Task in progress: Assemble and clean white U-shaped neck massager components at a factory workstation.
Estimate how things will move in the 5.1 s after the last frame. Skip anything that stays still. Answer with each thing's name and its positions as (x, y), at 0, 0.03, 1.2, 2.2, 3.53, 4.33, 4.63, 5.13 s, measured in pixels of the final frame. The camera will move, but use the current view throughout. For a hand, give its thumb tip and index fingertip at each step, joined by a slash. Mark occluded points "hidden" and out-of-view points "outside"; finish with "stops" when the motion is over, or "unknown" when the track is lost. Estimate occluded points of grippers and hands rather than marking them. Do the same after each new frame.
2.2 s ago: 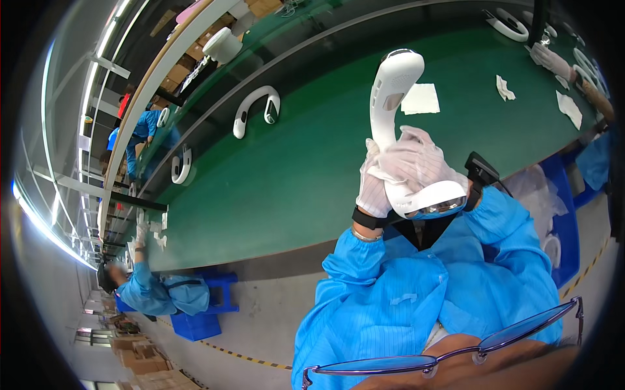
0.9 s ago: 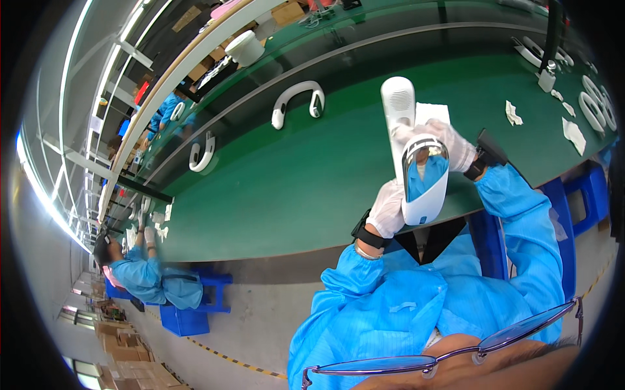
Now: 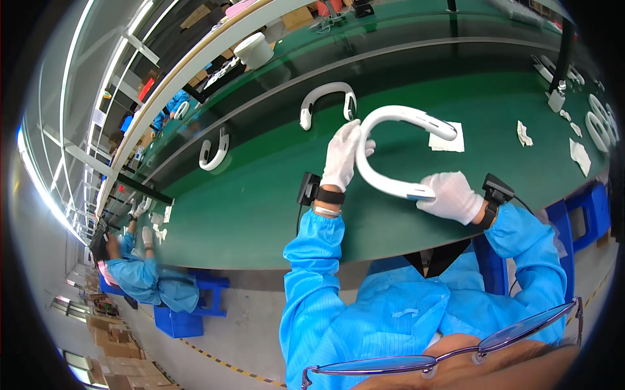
white U-shaped neck massager: (363, 146) (364, 140) (389, 65) stops
white U-shaped neck massager: (215, 159) (215, 159) (215, 159) (232, 144) (279, 178) (301, 173) (321, 177) (289, 176)
crumpled white wiping cloth: hidden hidden (396, 161) (388, 201) hidden hidden hidden hidden
left hand: (360, 130)/(361, 124) (353, 125)/(357, 120) (367, 177)/(366, 172) (248, 141)/(247, 143) (335, 208)/(331, 198) (345, 214)/(339, 199) (357, 209)/(350, 193) (287, 194)/(316, 172)
right hand: (424, 201)/(432, 190) (423, 195)/(431, 186) (402, 156)/(395, 149) (386, 191)/(387, 196) (311, 193)/(299, 173) (333, 241)/(315, 215) (324, 181)/(321, 150) (329, 233)/(313, 212)

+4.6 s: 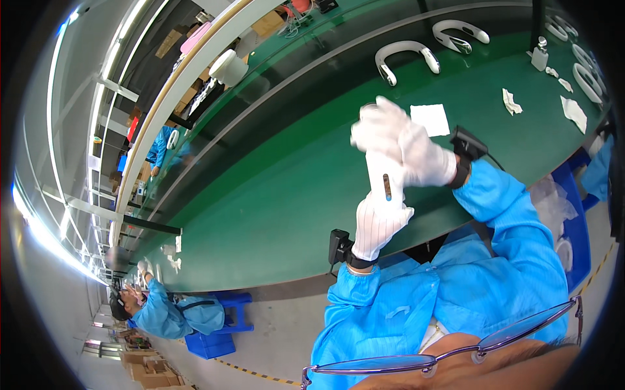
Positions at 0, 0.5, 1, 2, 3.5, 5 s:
white U-shaped neck massager: (386, 177) (351, 187) (356, 183) (353, 190) (389, 226) (421, 189)
crumpled white wiping cloth: hidden hidden hidden (357, 165) (413, 138) (443, 158)
left hand: (409, 205)/(398, 188) (327, 209)/(353, 172) (320, 181)/(323, 160) (316, 195)/(326, 196) (379, 210)/(372, 196) (406, 195)/(383, 190)
right hand: (380, 181)/(360, 141) (387, 243)/(362, 223) (398, 192)/(389, 185) (364, 176)/(364, 169) (416, 130)/(410, 132) (438, 156)/(436, 152)

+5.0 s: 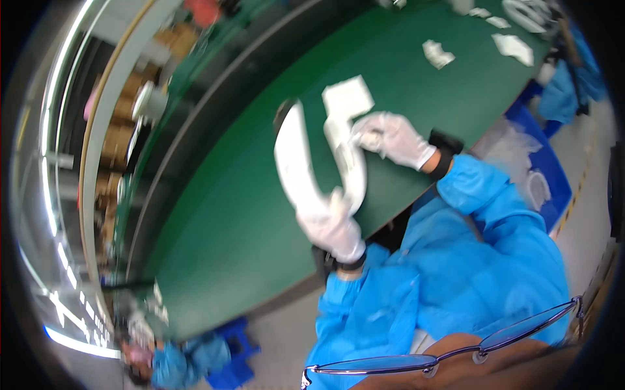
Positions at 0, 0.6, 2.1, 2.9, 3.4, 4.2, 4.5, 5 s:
white U-shaped neck massager: (327, 200) (320, 216) (320, 221) (326, 211) (324, 211) stops
crumpled white wiping cloth: (367, 139) outside outside (386, 129) (359, 149) (363, 169) (359, 161) (359, 184)
left hand: (335, 193)/(310, 194) (317, 214)/(303, 206) (319, 217)/(303, 214) (337, 205)/(301, 198) (342, 198)/(334, 201) (338, 197)/(309, 199) (340, 196)/(316, 202) (331, 201)/(300, 202)
right hand: (360, 139)/(358, 135) outside outside (392, 132)/(383, 126) (369, 169)/(358, 162) (375, 183)/(360, 176) (373, 181)/(356, 175) (370, 190)/(356, 182)

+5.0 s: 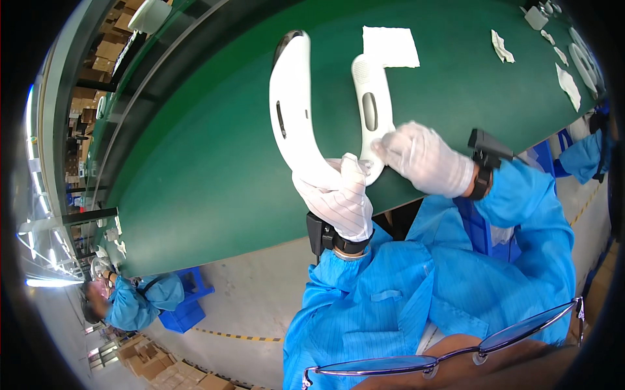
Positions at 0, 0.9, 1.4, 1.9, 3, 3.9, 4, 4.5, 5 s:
white U-shaped neck massager: (327, 175) (324, 178) (328, 176) (335, 184) (435, 187) (362, 147) (336, 157) (343, 187) (362, 186)
crumpled white wiping cloth: (380, 147) (367, 153) (367, 66) (374, 99) hidden hidden hidden (418, 199) (379, 174)
left hand: (341, 159)/(300, 148) (322, 164)/(304, 156) (325, 162)/(308, 153) (355, 176)/(333, 164) (433, 197)/(421, 181) (364, 175)/(343, 173) (346, 175)/(328, 174) (311, 163)/(295, 146) (332, 166)/(352, 150)
right hand: (390, 159)/(376, 144) (382, 170)/(368, 156) (379, 87)/(367, 77) (391, 116)/(373, 98) (391, 153)/(377, 139) (402, 92)/(384, 74) (394, 128)/(375, 110) (424, 192)/(402, 184) (392, 173)/(373, 166)

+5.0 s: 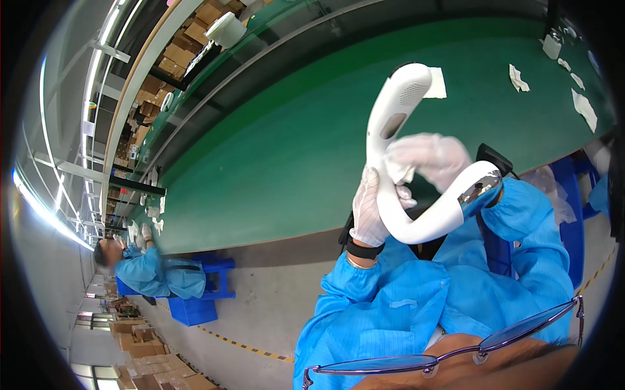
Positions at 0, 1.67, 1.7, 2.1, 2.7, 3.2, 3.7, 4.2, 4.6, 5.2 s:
white U-shaped neck massager: (391, 190) (389, 152) (381, 149) (356, 152) (331, 145) (316, 144) (316, 132) (310, 147) (315, 152) (334, 155)
crumpled white wiping cloth: (400, 171) hidden hidden hidden hidden hidden hidden (410, 93) (401, 102) (402, 117)
left hand: (368, 169)/(386, 161) (349, 169)/(381, 167) (342, 167)/(377, 167) (371, 172)/(354, 165) (347, 162)/(333, 152) (327, 144)/(316, 138) (328, 134)/(321, 127) (317, 154)/(317, 147) (320, 143)/(299, 133) (371, 126)/(373, 110)
right hand: (411, 171)/(396, 163) (387, 136)/(378, 125) (387, 134)/(379, 125) (361, 178)/(352, 170) (392, 159)/(376, 124) (399, 150)/(391, 110) (404, 136)/(408, 122) (409, 92)/(402, 84) (401, 100)/(396, 92) (400, 122)/(397, 114)

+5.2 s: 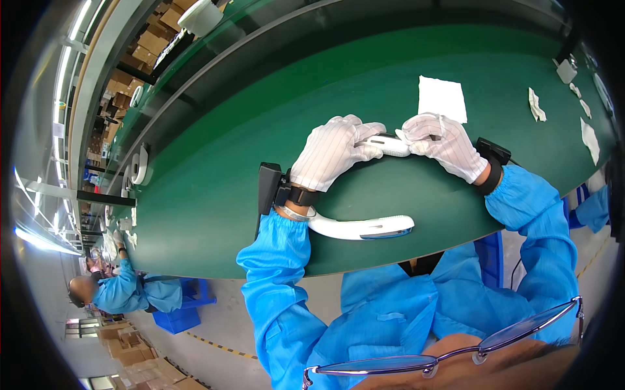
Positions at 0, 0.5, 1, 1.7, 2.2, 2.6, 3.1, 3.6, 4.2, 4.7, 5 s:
white U-shaped neck massager: (327, 180) (334, 185) (337, 189) (338, 194) (328, 182) stops
crumpled white wiping cloth: (415, 143) (401, 149) (400, 148) (407, 162) (484, 151) (581, 94) (579, 72) (570, 64) (572, 67) (570, 64) (570, 57)
left hand: (377, 152)/(380, 131) (387, 157)/(385, 134) (392, 157)/(387, 134) (387, 157)/(385, 136) (379, 151)/(384, 127) (373, 159)/(377, 133) (359, 172)/(361, 141) (353, 170)/(359, 139) (354, 170)/(361, 136) (354, 171)/(358, 138) (355, 175)/(359, 142)
right hand: (412, 150)/(409, 140) (395, 151)/(397, 138) (399, 142)/(406, 141) (399, 166)/(397, 141) (483, 146)/(478, 145) (584, 92)/(582, 93) (579, 68)/(578, 68) (571, 66)/(570, 67) (573, 72)/(570, 67) (572, 70)/(568, 64) (570, 58)/(567, 52)

